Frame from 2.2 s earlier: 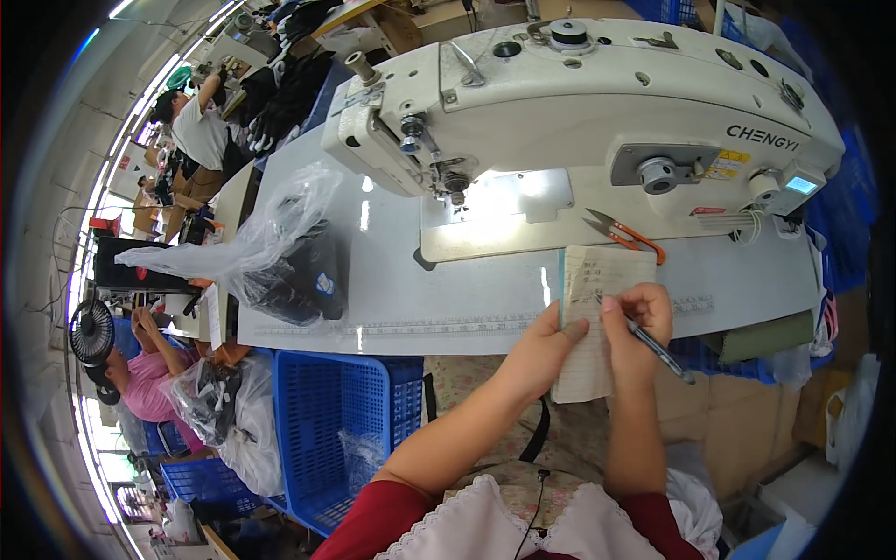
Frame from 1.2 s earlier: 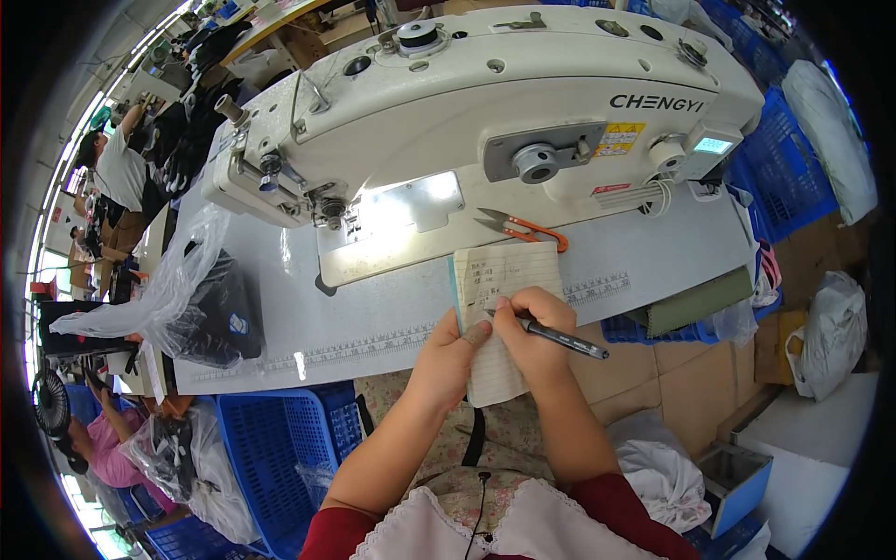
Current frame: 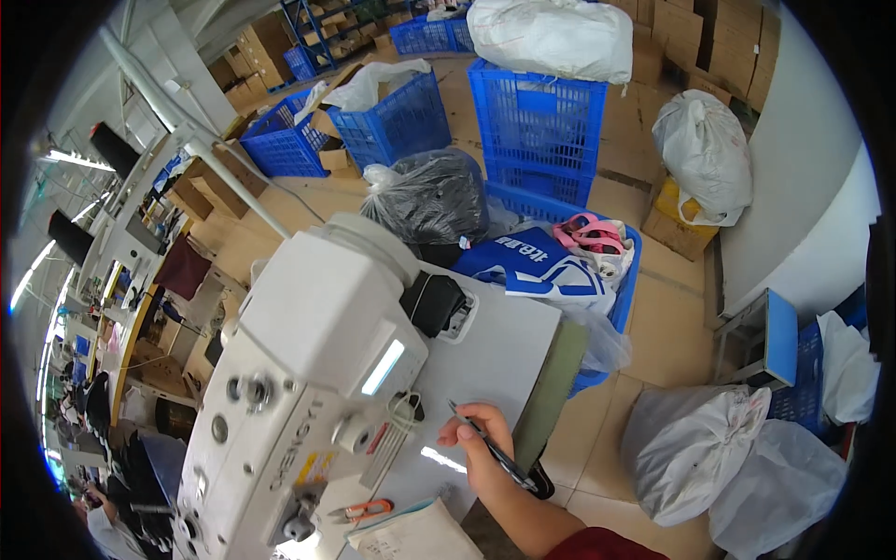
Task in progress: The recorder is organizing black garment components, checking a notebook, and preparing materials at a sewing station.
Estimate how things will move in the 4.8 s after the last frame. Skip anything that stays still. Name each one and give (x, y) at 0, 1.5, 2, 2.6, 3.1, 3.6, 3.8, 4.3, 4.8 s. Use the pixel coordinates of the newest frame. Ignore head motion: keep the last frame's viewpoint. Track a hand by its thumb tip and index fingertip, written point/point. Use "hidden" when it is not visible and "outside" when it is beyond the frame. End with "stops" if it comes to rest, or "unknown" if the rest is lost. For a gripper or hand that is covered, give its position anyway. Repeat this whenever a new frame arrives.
small lined notebook: (417, 543) (462, 451) (449, 447) (447, 448) (442, 454) (444, 452) (444, 450) (466, 452) (470, 486)
black pen: (493, 448) (515, 402) (506, 397) (510, 387) (511, 390) (511, 392) (511, 393) (524, 412) (520, 450)
left hand: outside/(383, 544) (442, 481)/(451, 493) (438, 481)/(455, 504) (436, 494)/(452, 519) (433, 505)/(446, 526) (436, 499)/(449, 522) (439, 497)/(450, 523) (454, 481)/(449, 483) (456, 507)/(443, 485)
right hand: (459, 429)/(459, 411) (492, 407)/(492, 375) (501, 414)/(494, 384) (510, 396)/(498, 382) (509, 399)/(499, 386) (511, 400)/(500, 389) (511, 402)/(500, 389) (499, 414)/(496, 388) (492, 441)/(490, 420)

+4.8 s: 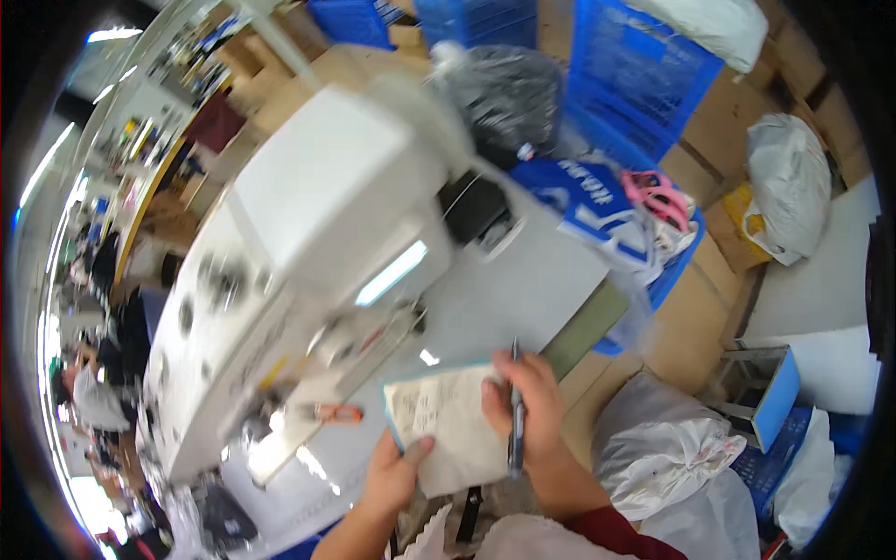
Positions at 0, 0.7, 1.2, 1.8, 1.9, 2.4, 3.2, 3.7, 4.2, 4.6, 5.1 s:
small lined notebook: (451, 424) (410, 422) (407, 423) (407, 423) (408, 423) (408, 422) (408, 424) (408, 423) (408, 421) (410, 421) (476, 448)
black pen: (517, 409) (468, 404) (448, 407) (451, 406) (457, 405) (454, 402) (454, 406) (452, 407) (451, 401) (485, 400) (569, 451)
left hand: (429, 439)/(423, 410) (393, 429)/(389, 405) (392, 429)/(384, 403) (392, 429)/(386, 404) (392, 429)/(386, 404) (393, 429)/(386, 404) (390, 429)/(387, 407) (393, 430)/(386, 405) (394, 427)/(386, 403) (389, 428)/(383, 402) (452, 458)/(451, 431)
right hand: (491, 385)/(498, 366) (407, 400)/(425, 406) (392, 401)/(412, 407) (396, 398)/(415, 404) (399, 396)/(417, 403) (400, 395)/(416, 401) (402, 401)/(418, 407) (400, 402)/(416, 408) (403, 398)/(418, 405) (426, 389)/(433, 384) (519, 443)/(539, 416)

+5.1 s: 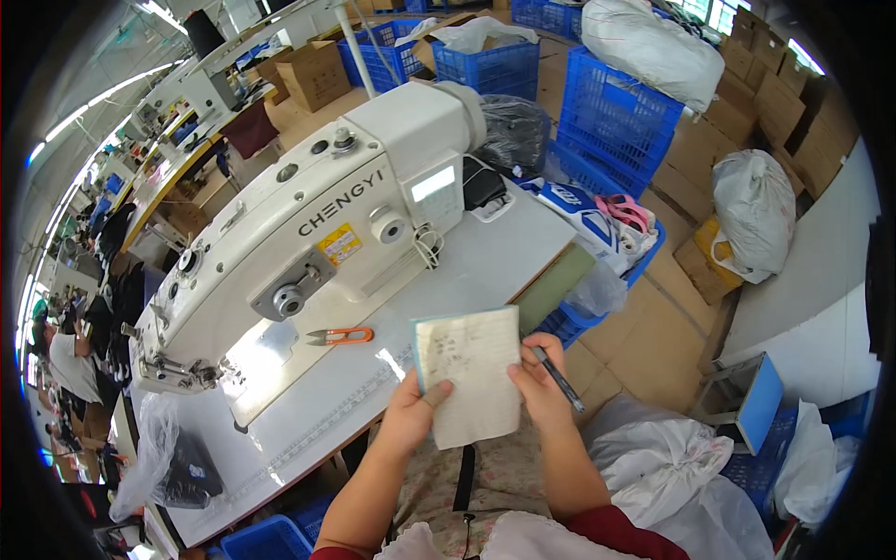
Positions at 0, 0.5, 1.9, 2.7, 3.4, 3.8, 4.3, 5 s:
small lined notebook: (470, 375) (595, 368) (535, 333) (518, 302) (540, 297) (513, 321) hidden hidden
black pen: (556, 377) (654, 387) (589, 345) (597, 335) (607, 357) (546, 341) (514, 333) hidden
olive green fabric pouch: (552, 287) (532, 301) (581, 269) (581, 269) (581, 269) (586, 287) (564, 294) (520, 311)
left hand: (448, 384)/(448, 363) (505, 389)/(498, 361) (493, 368)/(488, 325) (476, 347)/(477, 330) (502, 333)/(507, 314) (494, 346)/(494, 332) (490, 360)/(493, 313) (515, 365)/(523, 326)
right hand: (510, 370)/(526, 342) (625, 372)/(640, 354) (556, 314)/(563, 306) (575, 306)/(588, 286) (586, 327)/(595, 310) (559, 334)/(568, 300) (527, 326)/(537, 298) (548, 304)/(557, 290)

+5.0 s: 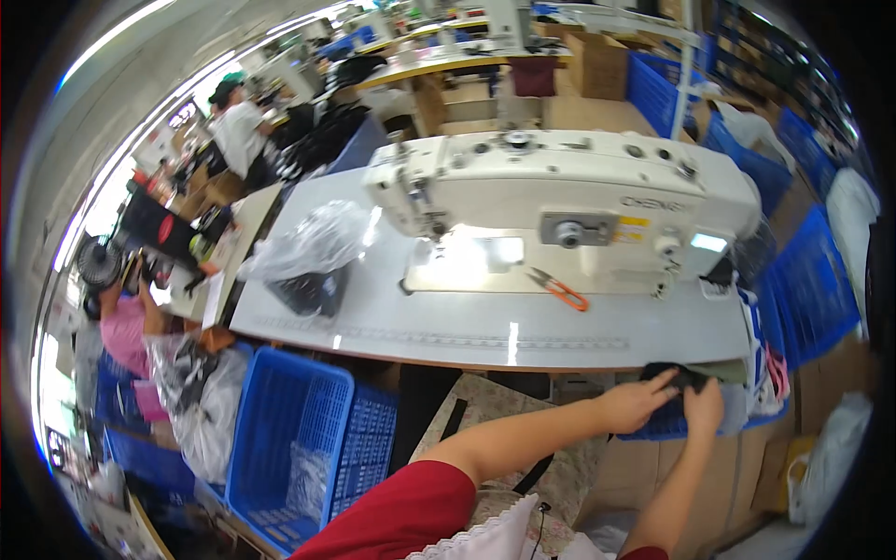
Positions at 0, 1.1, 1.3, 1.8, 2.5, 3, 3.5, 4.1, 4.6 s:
clear plastic bag: (308, 256) (262, 236) (240, 232) (210, 224) (235, 294) (264, 300) (281, 304) (303, 307) (284, 278)
stack of black fabric pieces: (309, 284) (290, 258) (271, 254) (242, 252) (277, 294) (287, 304) (303, 301) (318, 305) (302, 275)
left hand: (643, 413)/(674, 389) (306, 282)/(285, 270) (266, 268)/(273, 256) (241, 270)/(256, 262) (239, 306)/(250, 291) (263, 322)/(254, 288) (278, 327)/(272, 289) (279, 315)/(297, 311) (258, 293)/(275, 275)
right hand: (691, 390)/(703, 386) (252, 204)/(263, 199) (224, 173)/(232, 175) (193, 171)/(200, 172) (269, 237)/(268, 233) (299, 316)/(302, 257) (317, 328)/(322, 258) (321, 274)/(335, 279) (305, 278)/(321, 254)

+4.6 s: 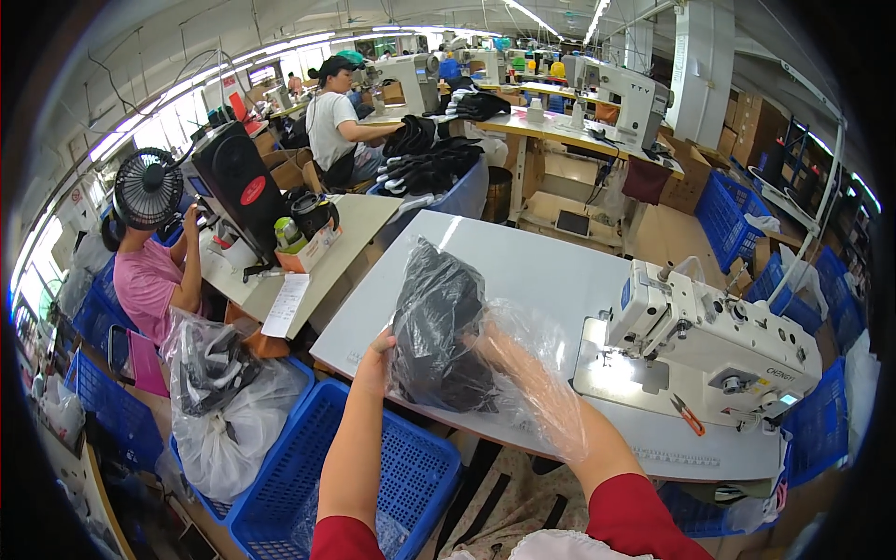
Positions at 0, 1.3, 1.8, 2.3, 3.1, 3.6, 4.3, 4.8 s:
clear plastic bag: (476, 350) (467, 338) (405, 334) (336, 426) (365, 515) stops
stack of black fabric pieces: (440, 329) (439, 326) (474, 332) (496, 323) (479, 324) (485, 320) (478, 325) (476, 330)
left hand: (393, 338)/(409, 318) (391, 307)/(408, 303) (287, 329)/(297, 316) (253, 426)/(250, 422) (423, 324)/(411, 305) (448, 251)/(444, 244) (413, 270)/(417, 242) (430, 287)/(417, 288)
right hand: (456, 339)/(472, 315) (450, 319)/(464, 309) (484, 318)/(484, 296) (513, 303)/(514, 295) (492, 343)/(511, 299) (505, 329)/(536, 301) (512, 334)/(540, 308) (511, 330)/(540, 314)

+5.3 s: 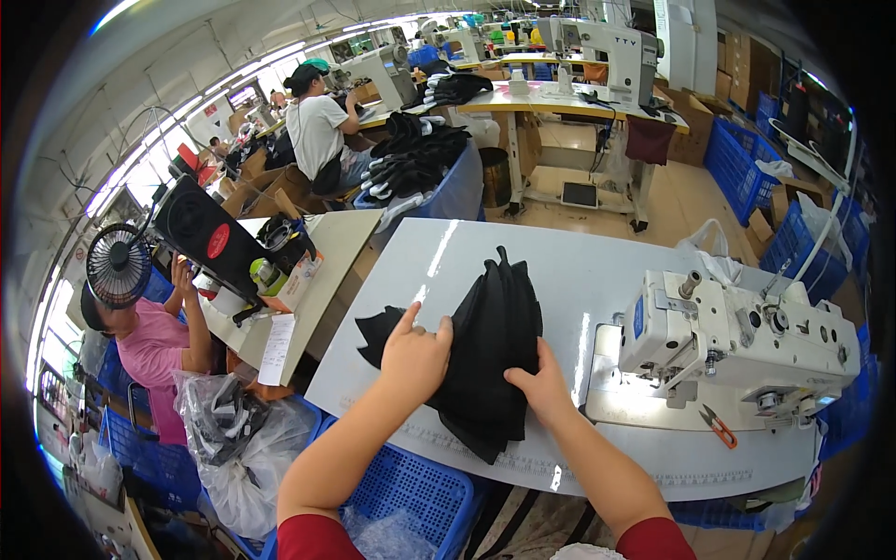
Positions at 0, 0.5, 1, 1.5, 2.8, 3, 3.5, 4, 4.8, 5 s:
stack of black fabric pieces: (479, 354) (476, 373) (479, 350) (432, 372) (505, 422) (508, 422) (507, 424) (509, 426) stops
left hand: (444, 343)/(444, 325) (436, 364)/(425, 363) (436, 347)/(440, 340) (426, 392)/(405, 359) (507, 468)/(471, 408) (508, 469)/(474, 411) (497, 457)/(471, 412) (511, 463)/(479, 414) (520, 464)/(480, 412) (519, 463)/(481, 411)
right hand: (508, 371)/(525, 338) (512, 387)/(520, 350) (467, 383)/(487, 334) (431, 438)/(438, 381) (511, 444)/(524, 417) (530, 437)/(540, 405) (513, 455)/(555, 386) (506, 459)/(562, 378) (528, 445)/(557, 385) (538, 441)/(564, 383)

